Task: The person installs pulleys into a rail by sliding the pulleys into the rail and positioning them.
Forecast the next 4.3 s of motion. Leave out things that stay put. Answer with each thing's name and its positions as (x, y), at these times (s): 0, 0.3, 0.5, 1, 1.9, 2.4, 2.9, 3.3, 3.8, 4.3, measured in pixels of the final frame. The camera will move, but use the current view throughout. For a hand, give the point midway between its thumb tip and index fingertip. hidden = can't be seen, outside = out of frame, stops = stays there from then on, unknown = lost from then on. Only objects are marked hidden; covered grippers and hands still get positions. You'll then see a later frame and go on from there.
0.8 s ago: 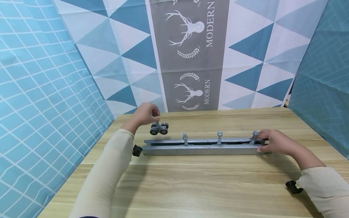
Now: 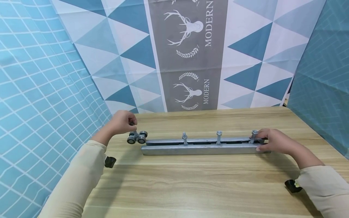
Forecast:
metal four-wheel pulley with bolt: (137, 137) (131, 141) (130, 143) (134, 146) (141, 146) (145, 147) (147, 147) (148, 147) (151, 146) (154, 146)
left hand: (130, 126) (125, 130) (123, 133) (127, 137) (136, 138) (139, 138) (141, 138) (143, 138) (146, 138) (149, 138)

